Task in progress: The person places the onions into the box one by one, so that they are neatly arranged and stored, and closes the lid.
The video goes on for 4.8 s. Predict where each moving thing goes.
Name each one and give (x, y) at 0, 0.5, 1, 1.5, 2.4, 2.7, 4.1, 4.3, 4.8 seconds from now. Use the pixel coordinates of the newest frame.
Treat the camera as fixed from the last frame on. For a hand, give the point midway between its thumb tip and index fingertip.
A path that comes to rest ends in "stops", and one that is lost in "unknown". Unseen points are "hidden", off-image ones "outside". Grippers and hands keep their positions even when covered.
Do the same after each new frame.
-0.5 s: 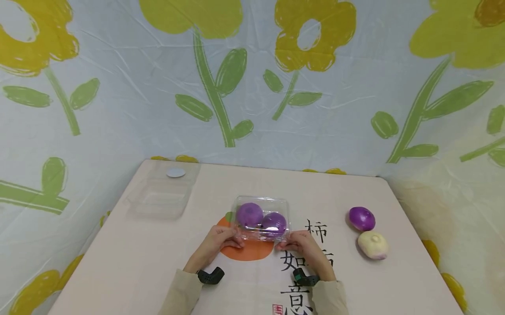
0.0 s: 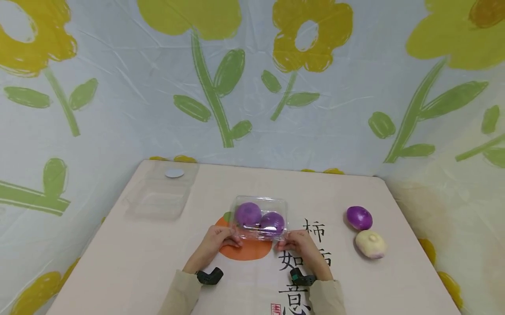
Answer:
clear plastic box with two purple onions: (260, 218) (260, 218) (260, 218) (259, 218) (260, 218) (260, 217) (258, 201) (258, 196) (258, 187)
left hand: (238, 237) (237, 237) (237, 238) (237, 238) (236, 236) (233, 234) (236, 207) (237, 201) (237, 190)
right hand: (283, 241) (283, 240) (284, 241) (283, 241) (286, 236) (288, 230) (282, 209) (281, 204) (280, 195)

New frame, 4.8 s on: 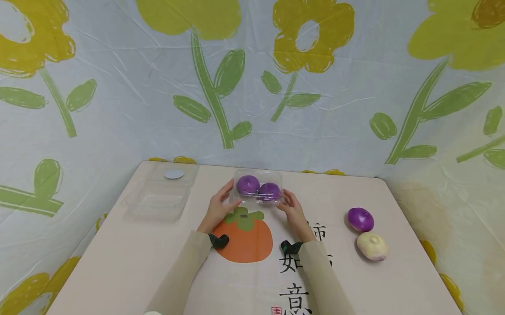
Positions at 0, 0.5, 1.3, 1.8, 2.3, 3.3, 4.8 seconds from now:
clear plastic box with two purple onions: (258, 188) (258, 182) (259, 176) stops
clear clamshell box with white label: (163, 192) (163, 192) (163, 192) (163, 192) (163, 192) (163, 192) (164, 210)
left hand: (237, 192) (239, 184) (238, 178) (230, 181) (208, 186) (113, 205) (126, 221)
right hand: (280, 196) (280, 190) (279, 186) (286, 186) (283, 180) (195, 204) (189, 226)

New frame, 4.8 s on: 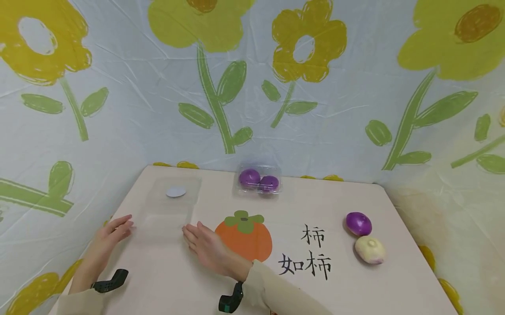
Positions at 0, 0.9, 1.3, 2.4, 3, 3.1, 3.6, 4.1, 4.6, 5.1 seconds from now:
clear clamshell box with white label: (168, 210) (182, 223) (191, 228) (232, 236) (249, 234) (249, 234) (250, 234) (253, 235) stops
left hand: (131, 221) (147, 240) (156, 248) (203, 254) (222, 250) (223, 250) (225, 249) (226, 246) (232, 249) (235, 249)
right hand: (191, 225) (210, 240) (218, 249) (261, 254) (279, 253) (280, 252) (282, 251) (286, 251) (287, 253) (291, 253)

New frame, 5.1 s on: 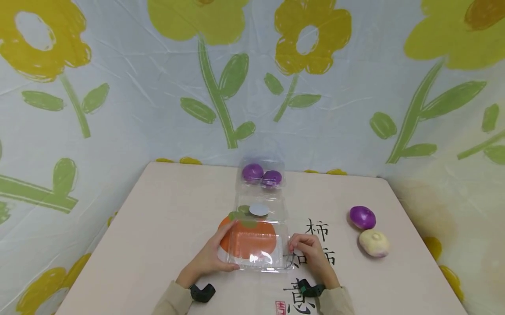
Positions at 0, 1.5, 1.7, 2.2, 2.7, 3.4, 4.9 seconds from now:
white onion: (374, 243) (374, 243) (374, 243) (375, 243) (375, 244) (380, 239) (331, 217)
right hand: (294, 248) (388, 230) (384, 235) (378, 242) (377, 241) (382, 235) (331, 216)

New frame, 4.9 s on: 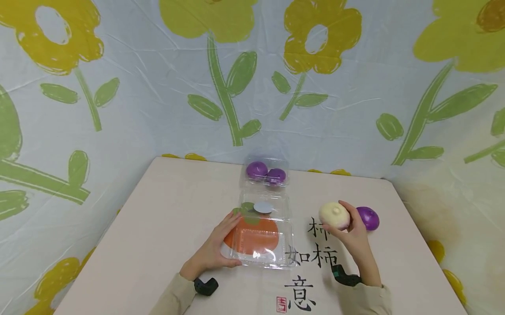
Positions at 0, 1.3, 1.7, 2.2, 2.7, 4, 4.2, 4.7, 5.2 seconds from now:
white onion: (335, 216) (274, 220) (258, 230) (252, 237) stops
right hand: (334, 215) (273, 219) (256, 229) (248, 239) (248, 239) (254, 240) (254, 236) (285, 218) (346, 208)

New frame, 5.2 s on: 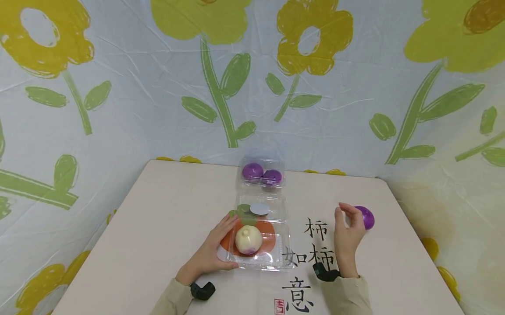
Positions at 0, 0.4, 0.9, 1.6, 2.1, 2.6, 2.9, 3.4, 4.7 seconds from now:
purple onion: (362, 218) (362, 218) (362, 218) (360, 217) (360, 218) (360, 214) (359, 210) (352, 203) (313, 208)
right hand: (341, 208) (373, 214) (373, 217) (366, 220) (367, 220) (368, 216) (365, 211) (359, 204) (318, 209)

